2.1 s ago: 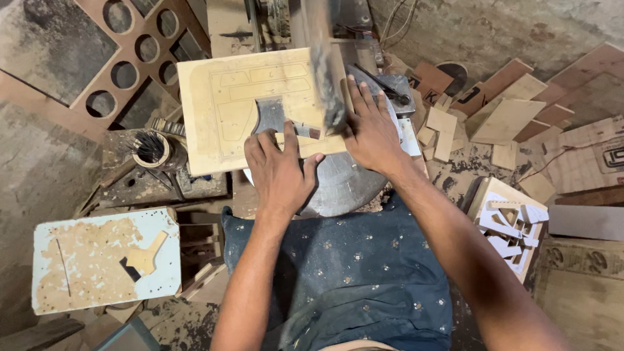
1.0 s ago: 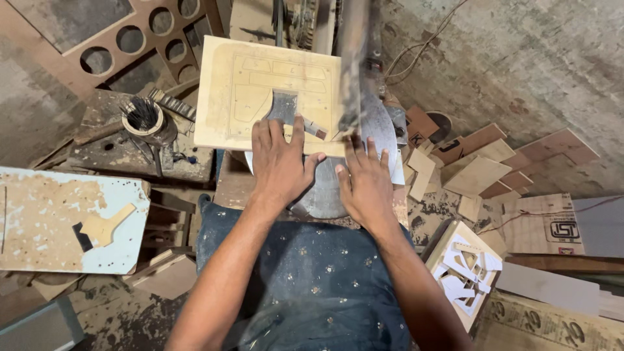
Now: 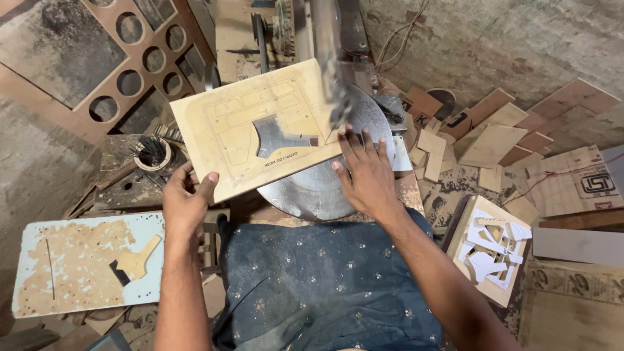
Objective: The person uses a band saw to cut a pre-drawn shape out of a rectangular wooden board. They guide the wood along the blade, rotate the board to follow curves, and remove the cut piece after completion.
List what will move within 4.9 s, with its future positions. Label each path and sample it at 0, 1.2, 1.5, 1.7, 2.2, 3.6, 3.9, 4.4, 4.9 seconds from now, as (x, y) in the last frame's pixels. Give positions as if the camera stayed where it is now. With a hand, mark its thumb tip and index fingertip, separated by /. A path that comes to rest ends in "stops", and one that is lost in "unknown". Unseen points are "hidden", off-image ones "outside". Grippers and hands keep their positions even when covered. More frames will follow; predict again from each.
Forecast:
rectangular plywood board with cutout: (258, 130) (280, 198) (280, 196) (281, 195) (281, 193) (273, 196) (277, 199) (278, 191) (260, 125)
left hand: (214, 176)/(203, 164) (320, 261)/(313, 248) (319, 261)/(312, 247) (318, 260)/(309, 245) (318, 256)/(312, 245) (335, 235)/(309, 175) (337, 237)/(313, 177) (342, 233)/(317, 173) (303, 164)/(287, 136)
right hand: (335, 163)/(343, 134) (331, 147)/(328, 131) (328, 147)/(325, 128) (329, 147)/(322, 122) (331, 144)/(331, 138) (387, 153)/(393, 133) (395, 113)/(399, 118) (329, 135)/(328, 123) (347, 147)/(350, 138)

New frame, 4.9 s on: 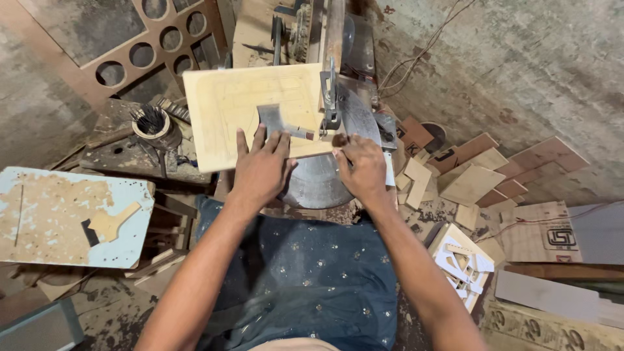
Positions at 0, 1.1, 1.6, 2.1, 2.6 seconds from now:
rectangular plywood board with cutout: (261, 115) (304, 120) (342, 153) (320, 171) (295, 167)
left hand: (295, 159)/(285, 130) (304, 158)/(297, 119) (287, 164)/(280, 138) (260, 129)/(263, 113) (314, 147)/(310, 125)
right hand: (338, 152)/(342, 144) (351, 137)/(360, 106) (337, 214)/(354, 196) (363, 193)/(388, 174) (350, 77)/(341, 68)

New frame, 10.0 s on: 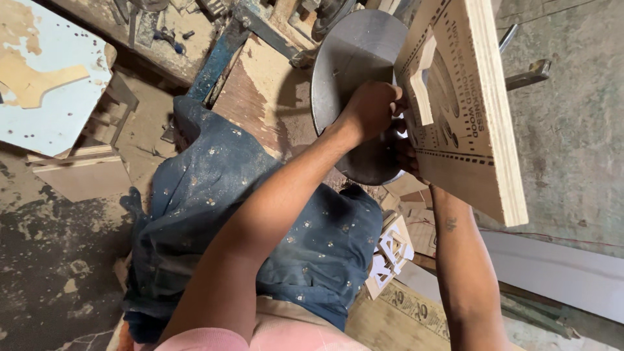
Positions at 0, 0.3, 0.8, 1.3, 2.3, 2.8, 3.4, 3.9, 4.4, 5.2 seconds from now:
rectangular plywood board with cutout: (456, 102) (380, 110) (363, 113) (326, 110) (314, 105) (314, 112) (313, 108) (309, 107) (298, 99) (305, 90)
left hand: (396, 105)/(401, 107) (394, 108)/(399, 108) (376, 99)/(382, 89) (280, 90)/(273, 61) (375, 99)/(385, 68) (377, 106)/(385, 85) (375, 99)/(380, 94) (371, 104)/(361, 93) (349, 86)/(358, 73) (350, 79)/(365, 56)
right hand: (429, 121)/(409, 121) (417, 123)/(404, 122) (417, 111)/(399, 112) (388, 126)/(399, 118) (469, 47)/(484, 43) (436, 23)/(438, 44) (424, 23)/(436, 40) (418, 23)/(433, 35) (382, 137)/(397, 128) (419, 128)/(433, 121)

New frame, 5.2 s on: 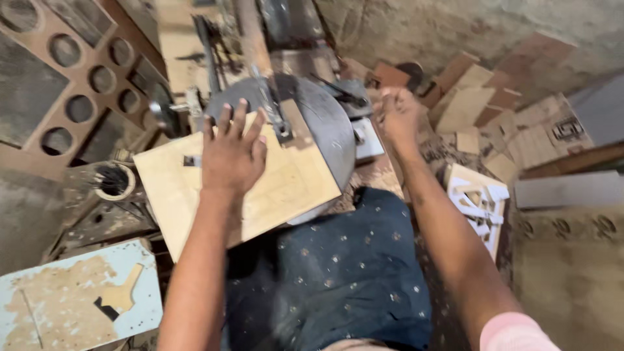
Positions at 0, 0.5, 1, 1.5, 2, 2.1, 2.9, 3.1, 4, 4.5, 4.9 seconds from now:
rectangular plywood board with cutout: (239, 177) (237, 178) (240, 172) (240, 169) (235, 167) (236, 166) (235, 164) (235, 163) (229, 157) (237, 164) (234, 163)
left hand: (262, 140)/(260, 112) (265, 137)/(261, 111) (272, 131)/(268, 104) (280, 151)/(262, 122) (306, 209)/(274, 173) (306, 208)/(274, 171) (307, 203)/(275, 167) (306, 202)/(273, 166) (301, 199)/(272, 162) (301, 203)/(270, 167) (295, 202)/(268, 167)
right hand: (368, 104)/(378, 84) (356, 153)/(357, 125) (368, 109)/(369, 105) (302, 130)/(292, 92) (304, 129)/(294, 99) (305, 130)/(299, 108) (303, 125)/(291, 92) (304, 125)/(296, 92) (305, 121)/(294, 85) (297, 129)/(297, 105) (287, 129)/(283, 94)

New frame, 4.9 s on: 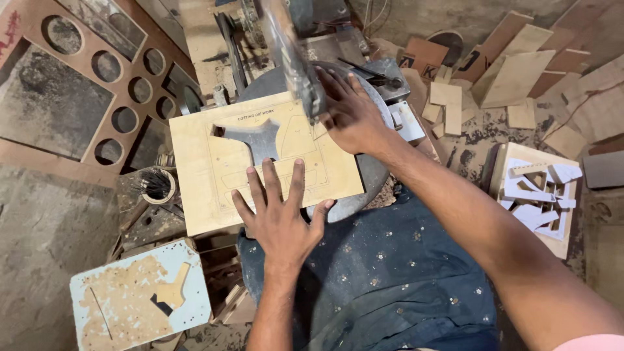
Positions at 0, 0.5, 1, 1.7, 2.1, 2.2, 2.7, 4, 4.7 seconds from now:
rectangular plywood board with cutout: (265, 161) (266, 153) (265, 148) (262, 142) (262, 144) (262, 145) (262, 157) (270, 180) (323, 192)
left hand: (330, 198)/(300, 162) (328, 193)/(298, 155) (325, 190)/(296, 151) (327, 187)/(297, 148) (328, 186)/(297, 148) (329, 185)/(297, 148) (338, 185)/(300, 152) (233, 223)/(190, 196) (309, 271)/(324, 229)
right hand: (317, 121)/(310, 84) (327, 118)/(319, 89) (331, 120)/(316, 77) (338, 150)/(334, 121) (337, 151)/(334, 117) (338, 153)/(335, 118) (337, 151)/(336, 116) (341, 138)/(332, 116) (336, 124)/(330, 113)

